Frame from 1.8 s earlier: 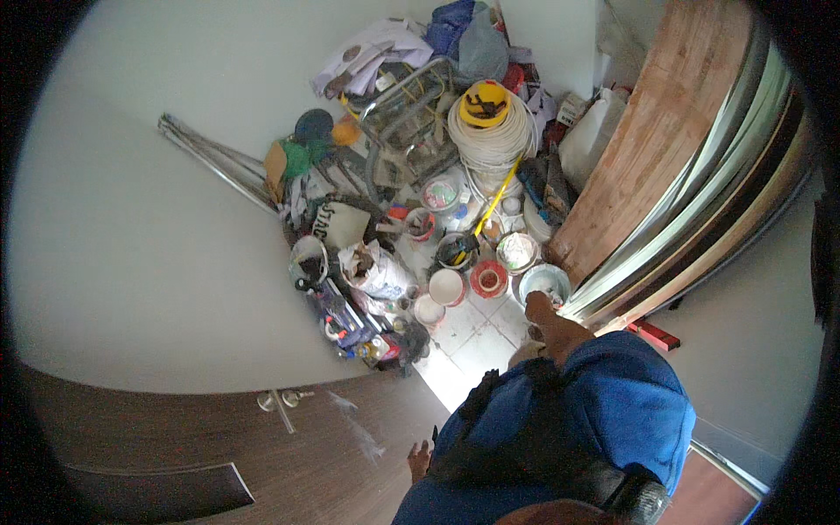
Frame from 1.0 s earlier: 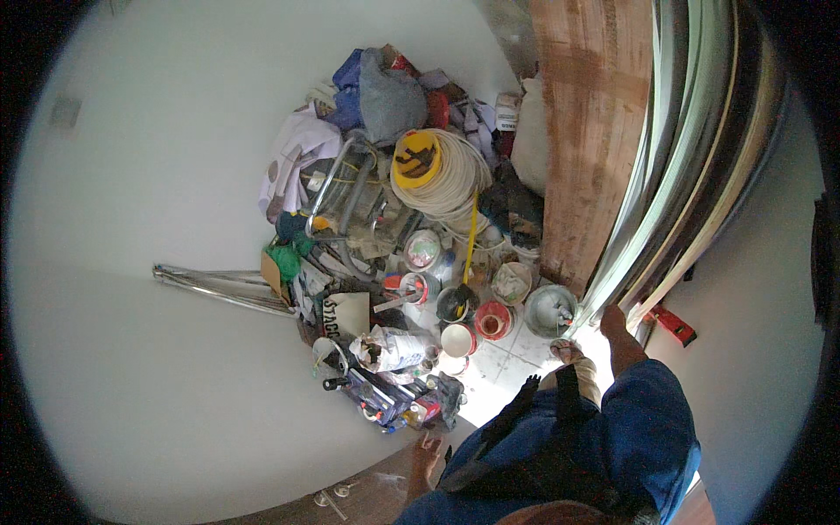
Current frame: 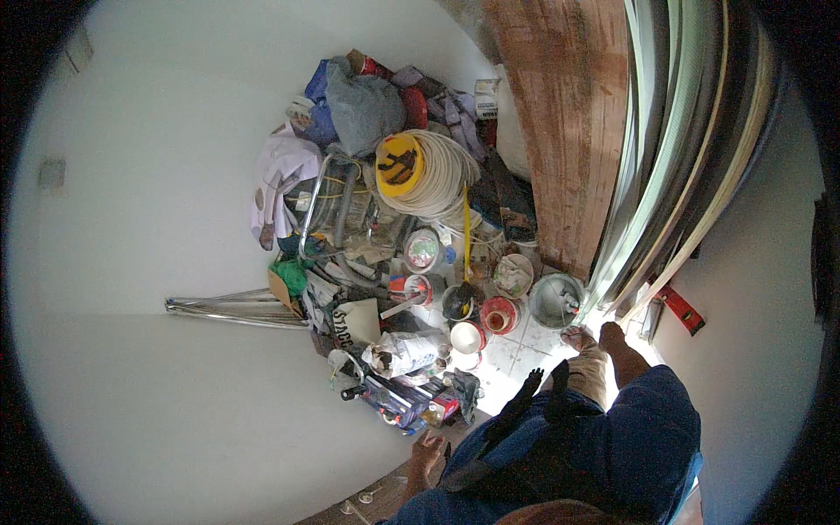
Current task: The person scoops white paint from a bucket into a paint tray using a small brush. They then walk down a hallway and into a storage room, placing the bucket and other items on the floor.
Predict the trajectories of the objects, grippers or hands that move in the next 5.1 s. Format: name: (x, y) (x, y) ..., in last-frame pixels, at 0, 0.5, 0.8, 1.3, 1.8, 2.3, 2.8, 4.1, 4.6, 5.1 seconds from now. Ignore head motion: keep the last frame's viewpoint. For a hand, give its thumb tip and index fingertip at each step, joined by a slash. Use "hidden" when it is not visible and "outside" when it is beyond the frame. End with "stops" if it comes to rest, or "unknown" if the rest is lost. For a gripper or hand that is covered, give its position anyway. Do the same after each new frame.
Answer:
left hand: (445, 436)/(430, 427) (451, 438)/(439, 432) (472, 450)/(458, 444) (492, 456)/(477, 454) (517, 468)/(506, 472) (529, 468)/(521, 472) (519, 468)/(512, 471) (503, 479)/(506, 478) (463, 476)/(468, 477) (451, 469)/(459, 473)
right hand: (605, 329)/(605, 328) (607, 329)/(608, 329) (610, 329)/(611, 329) (613, 316)/(616, 318) (598, 303)/(602, 299) (583, 294)/(587, 294) (587, 299)/(590, 298) (545, 345)/(545, 345) (483, 348)/(478, 342) (481, 336)/(479, 335)

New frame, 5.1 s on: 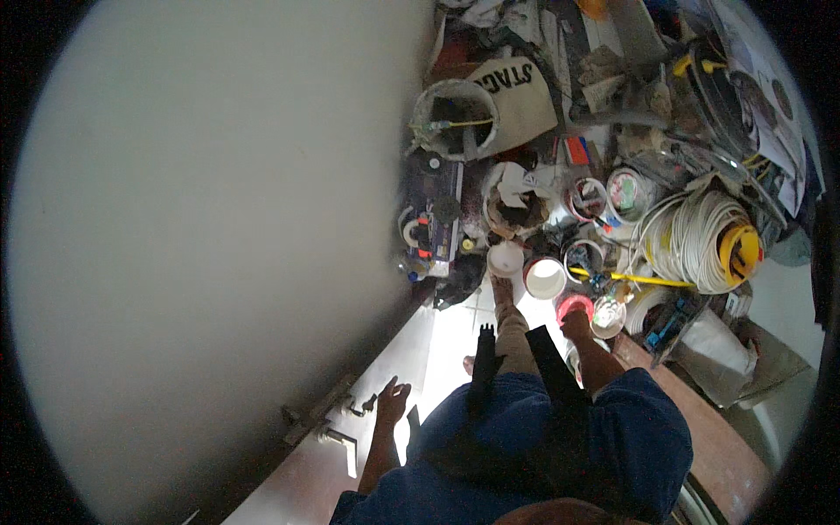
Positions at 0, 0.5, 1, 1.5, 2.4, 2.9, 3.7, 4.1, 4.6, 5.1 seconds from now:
left hand: (408, 386)/(396, 380) (402, 386)/(392, 384) (404, 379)/(391, 372) (431, 367)/(417, 352) (431, 384)/(431, 365) (513, 419)/(519, 398) (518, 404)/(523, 385) (527, 460)/(539, 448) (505, 478)/(516, 471) (491, 495)/(496, 492)
right hand: (561, 326)/(562, 322) (557, 324)/(570, 327) (555, 334)/(569, 337) (557, 358)/(563, 362) (516, 454)/(517, 448) (505, 473)/(506, 467) (449, 464)/(449, 460) (423, 458)/(422, 457) (397, 451)/(395, 448) (401, 476)/(399, 470)

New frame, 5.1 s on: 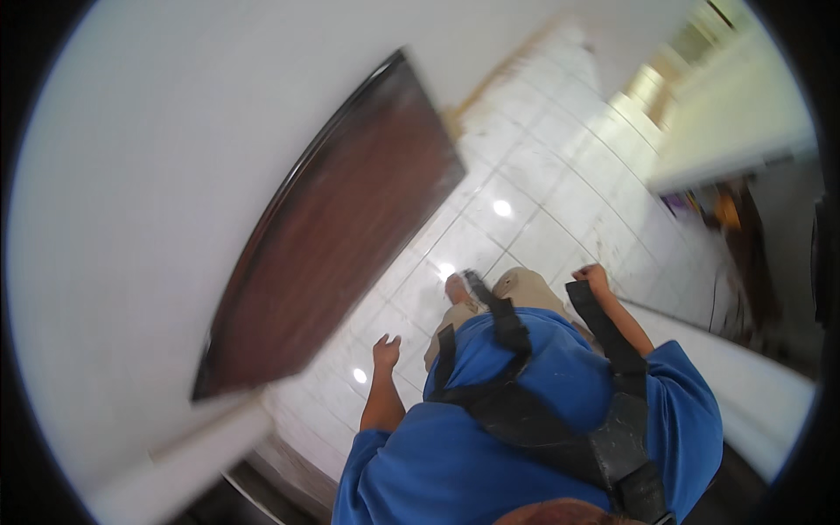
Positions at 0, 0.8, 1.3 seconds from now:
left hand: (398, 336)/(385, 332) (518, 109)/(505, 102) (577, 81)/(570, 74)
right hand: (572, 276)/(580, 280) (600, 248)/(604, 257) (599, 248)/(595, 256)

